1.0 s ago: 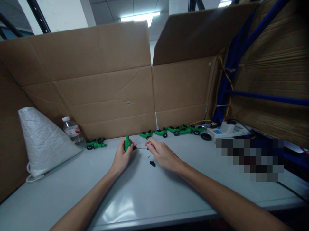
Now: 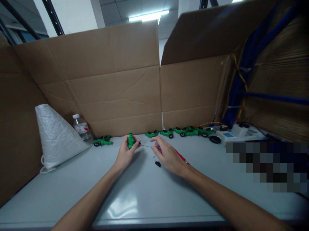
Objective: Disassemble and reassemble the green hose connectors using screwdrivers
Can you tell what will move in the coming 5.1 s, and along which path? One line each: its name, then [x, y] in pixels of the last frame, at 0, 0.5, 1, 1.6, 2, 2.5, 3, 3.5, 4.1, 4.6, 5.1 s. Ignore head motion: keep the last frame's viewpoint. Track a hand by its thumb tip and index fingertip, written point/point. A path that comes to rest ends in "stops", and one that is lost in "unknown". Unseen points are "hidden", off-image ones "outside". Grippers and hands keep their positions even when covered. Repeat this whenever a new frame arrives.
right hand: [154, 147]/[151, 143] [154, 145]/[152, 147] [155, 144]/[157, 152] stops

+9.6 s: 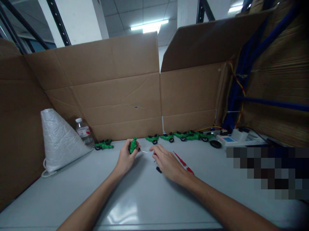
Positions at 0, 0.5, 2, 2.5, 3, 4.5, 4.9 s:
green plastic connector body: [133, 146] [133, 146] [143, 151] [137, 151] [138, 155] [135, 153] [139, 155]
blue-handled screwdriver: [154, 153] [153, 153] [157, 155] [156, 153] [159, 151] [158, 158] [159, 156]
small black plastic part: [139, 150] [140, 150] [150, 155] [152, 153] [152, 153] [152, 162] [153, 163]
left hand: [139, 147]/[138, 145] [140, 147]/[138, 145] [149, 154]/[149, 149] [143, 149]/[138, 147] [138, 150]/[135, 148] [154, 165]/[154, 161] [144, 153]/[146, 151]
right hand: [155, 155]/[150, 154] [161, 157]/[154, 158] [153, 156]/[156, 162] [156, 156]/[156, 158] [154, 151]/[156, 159] [158, 158]/[159, 162] [164, 150]/[163, 152]

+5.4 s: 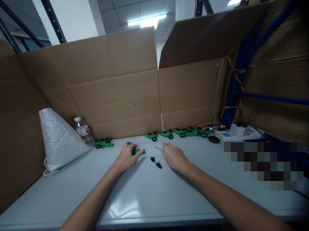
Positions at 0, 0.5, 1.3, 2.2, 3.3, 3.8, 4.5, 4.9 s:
green plastic connector body: [137, 151] [138, 150] [142, 149] [141, 148] [141, 147] [140, 150] [137, 146] [138, 143]
small black ring: hidden hidden hidden [150, 149] [152, 145] [149, 149] [151, 155] [158, 160]
left hand: [142, 151]/[138, 147] [143, 152]/[141, 148] [145, 152]/[146, 148] [138, 140]/[141, 140] [139, 141]/[141, 140] [141, 143]/[144, 145] [139, 143]/[140, 138] [141, 145]/[141, 141]
right hand: [168, 150]/[165, 149] [163, 150]/[163, 147] [152, 150]/[154, 155] [151, 151]/[150, 150] [152, 149]/[152, 151] [151, 152]/[151, 155] [153, 156]/[153, 159] [157, 150]/[159, 155]

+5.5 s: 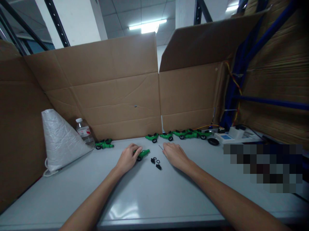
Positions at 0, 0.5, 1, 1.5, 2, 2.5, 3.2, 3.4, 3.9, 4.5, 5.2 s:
green plastic connector body: [142, 154] [143, 155] [135, 150] [131, 147] [131, 146] [134, 146] [135, 148] [136, 149] [132, 147] [131, 147] [136, 148]
blue-handled screwdriver: [162, 148] [162, 148] [162, 148] [162, 148] [159, 148] [162, 149] [153, 146] [152, 147] [160, 148] [169, 160] hidden
red screwdriver: [182, 160] [182, 160] [182, 160] [182, 160] hidden hidden hidden hidden hidden [187, 167] [152, 144]
left hand: [142, 150]/[143, 150] [143, 153]/[144, 153] [142, 152]/[135, 150] [134, 140]/[136, 145] [132, 141]/[136, 146] [138, 143]/[137, 148] [137, 144]/[140, 147] [138, 145]/[141, 146] [135, 141]/[136, 145] [131, 137]/[134, 145] [138, 143]/[138, 150]
right hand: [164, 151]/[164, 151] [164, 152]/[165, 152] [163, 149]/[164, 149] [169, 143]/[171, 145] [162, 149]/[167, 148] [167, 152]/[166, 151] [155, 149]/[151, 150] [155, 151]/[151, 151] [164, 150]/[163, 151] [173, 150]/[176, 149] [156, 148]/[153, 148]

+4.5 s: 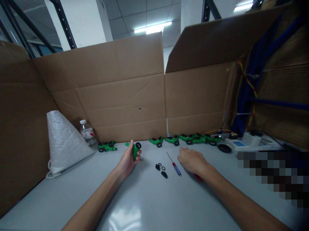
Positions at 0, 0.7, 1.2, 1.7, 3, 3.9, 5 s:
green plastic connector body: [135, 150] [140, 152] [142, 152] [143, 153] [143, 153] [146, 158] [147, 158]
red screwdriver: [197, 176] [159, 151] [155, 152] [155, 154] [156, 154] [160, 163] [161, 162]
left hand: [135, 140]/[138, 149] [142, 147]/[143, 154] [147, 150]/[147, 157] [148, 152]/[147, 158] [150, 152]/[147, 159] [153, 159]/[151, 167] [154, 157]/[152, 166]
right hand: [180, 156]/[182, 154] [161, 153]/[158, 152] [161, 157]/[158, 159] [160, 158]/[159, 159] [158, 158]/[159, 160] [156, 163]/[162, 164] [158, 162]/[164, 166]

